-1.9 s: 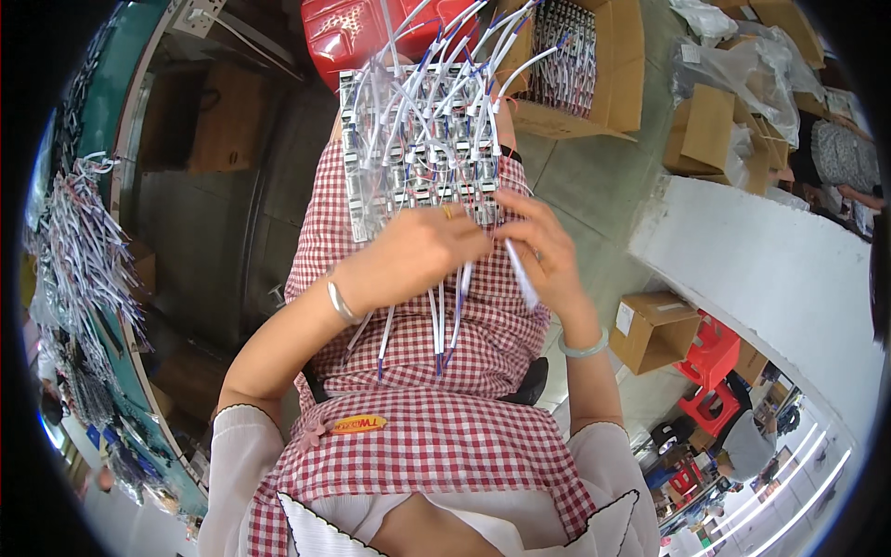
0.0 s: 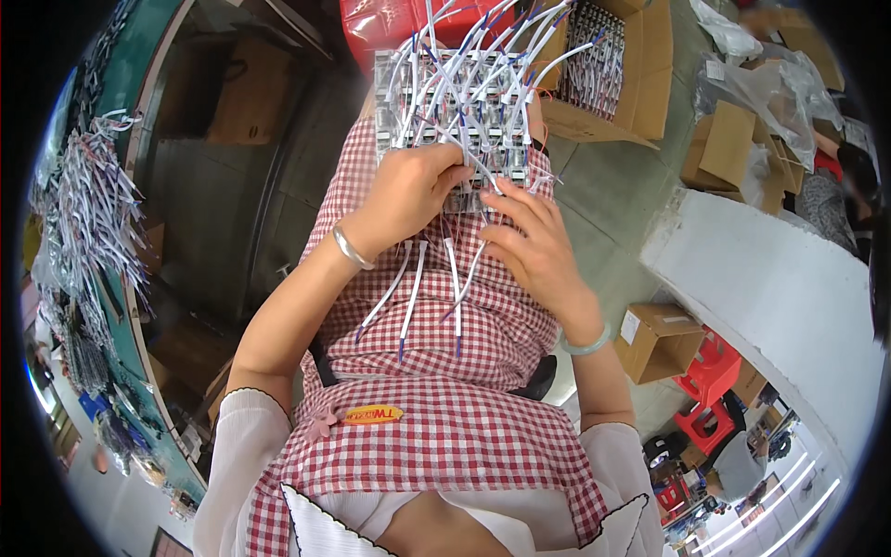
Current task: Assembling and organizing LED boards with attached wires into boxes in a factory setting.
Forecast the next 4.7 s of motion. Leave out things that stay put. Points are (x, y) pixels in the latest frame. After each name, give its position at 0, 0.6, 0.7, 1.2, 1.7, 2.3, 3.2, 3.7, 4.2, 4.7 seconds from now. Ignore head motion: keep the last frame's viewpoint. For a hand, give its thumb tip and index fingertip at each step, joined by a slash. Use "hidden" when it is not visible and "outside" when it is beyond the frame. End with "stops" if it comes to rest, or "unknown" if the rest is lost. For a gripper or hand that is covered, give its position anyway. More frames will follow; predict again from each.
left hand: (466, 174)/(461, 168) (443, 173)/(429, 175) (446, 170)/(431, 174) (375, 246)/(396, 232) (405, 253)/(422, 235) (413, 212)/(411, 206) (401, 181)/(399, 174) (401, 174)/(398, 165) (407, 171)/(406, 162) (413, 173)/(410, 165)
right hand: (505, 239)/(492, 231) (472, 189)/(476, 176) (473, 185)/(478, 171) (482, 249)/(485, 228) (466, 243)/(453, 229) (457, 211)/(458, 195) (449, 168)/(472, 168) (441, 243)/(434, 227) (434, 194)/(437, 182) (443, 192)/(447, 182)

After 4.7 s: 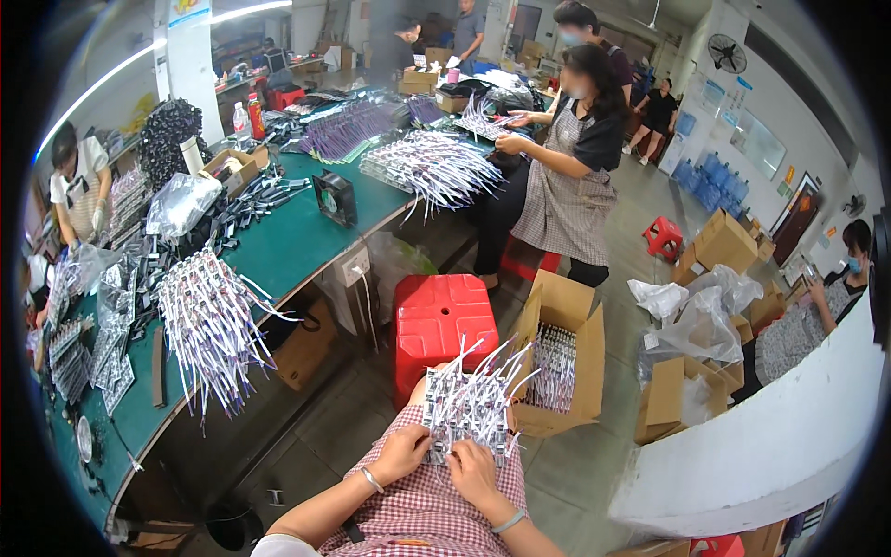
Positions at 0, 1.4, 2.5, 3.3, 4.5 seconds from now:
left hand: (431, 441)/(429, 436) (434, 441)/(431, 436) (439, 440)/(437, 435) (440, 497)/(446, 487) (466, 463)/(462, 451)
right hand: (448, 456)/(451, 450) (450, 456)/(454, 451) (456, 456)/(461, 451) (458, 486)/(452, 476) (506, 459)/(521, 443)

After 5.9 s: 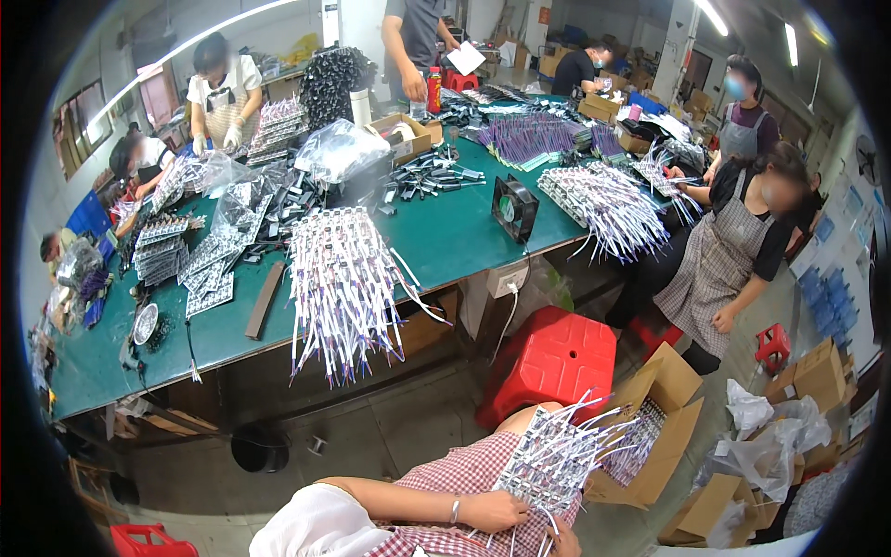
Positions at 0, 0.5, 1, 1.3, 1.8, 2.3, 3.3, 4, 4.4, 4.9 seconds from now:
left hand: (509, 525)/(513, 518) (509, 526)/(512, 520) (509, 528)/(506, 521) (507, 538)/(503, 531) outside (514, 482)/(521, 482) (498, 527)/(507, 522) (539, 476)/(542, 466) (542, 490)/(554, 480) (519, 529)/(534, 517)
right hand: (546, 538)/(550, 525) (543, 553)/(538, 539) (535, 552)/(538, 542) outside (585, 520)/(585, 516) (564, 505)/(564, 493) (524, 555)/(519, 544) (564, 490)/(578, 470) (563, 491)/(578, 469) (551, 523)/(553, 510)

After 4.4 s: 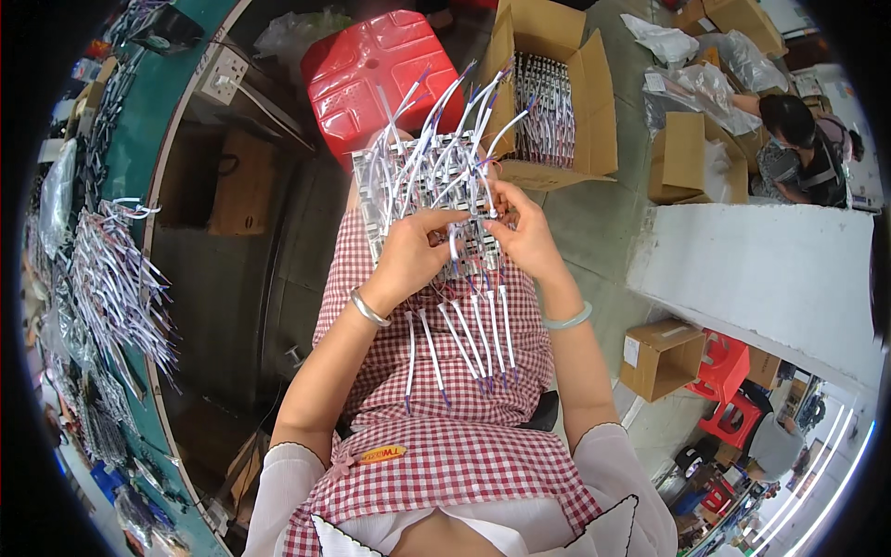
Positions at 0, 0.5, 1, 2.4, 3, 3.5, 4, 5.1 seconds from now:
left hand: (456, 243)/(460, 220) (467, 309)/(472, 285) (454, 322)/(467, 288) (388, 245)/(385, 226) (418, 218)/(401, 207) (410, 286)/(418, 269) (396, 305)/(408, 284) (380, 314)/(384, 284)
right hand: (485, 225)/(480, 187) (499, 276)/(486, 261) (496, 262)/(489, 247) (453, 246)/(450, 213) (456, 294)/(446, 287) (452, 283)/(442, 276) (440, 281)/(419, 274) (431, 290)/(411, 275)

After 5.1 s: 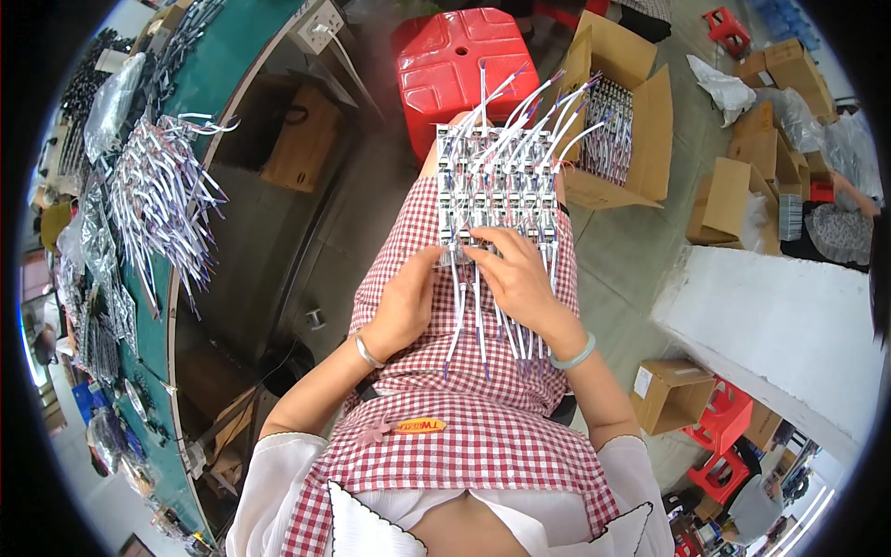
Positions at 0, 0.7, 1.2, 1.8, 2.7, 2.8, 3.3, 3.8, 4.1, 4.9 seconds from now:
LED board panel with white wires: (497, 196) (481, 191) (486, 186) (486, 183) (473, 182) (474, 183) (468, 177) (469, 179) (478, 173) (473, 182)
left hand: (430, 281)/(442, 251) (422, 259)/(425, 247) (429, 254)/(425, 245) (432, 255)/(424, 244) (430, 237)/(412, 233) (432, 238)/(412, 233) (437, 235)/(413, 228) (427, 228)/(413, 222) (434, 229)/(416, 225) (442, 245)/(418, 236)
right hand: (485, 268)/(470, 249) (449, 273)/(438, 261) (451, 274)/(439, 258) (447, 273)/(438, 249) (440, 273)/(434, 253) (437, 272)/(433, 256) (745, 203)/(774, 197) (847, 238)/(865, 245) (832, 224)/(852, 230) (460, 242)/(451, 210)

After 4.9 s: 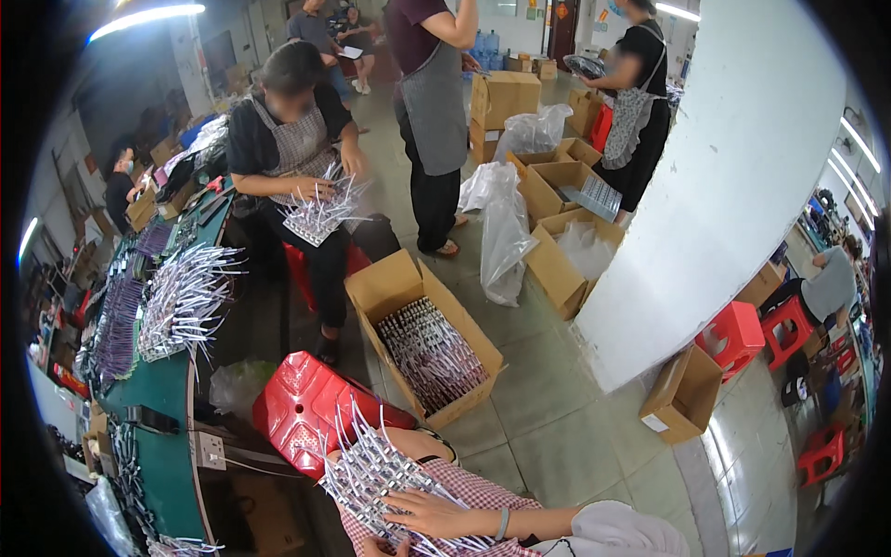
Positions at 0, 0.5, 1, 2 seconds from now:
left hand: (399, 535)/(382, 540) (417, 553)/(394, 542) (346, 505)/(339, 499) (383, 470)/(370, 461)
right hand: (408, 525)/(383, 513) (422, 479)/(409, 469) (411, 454)/(397, 430) (455, 489)/(433, 486)

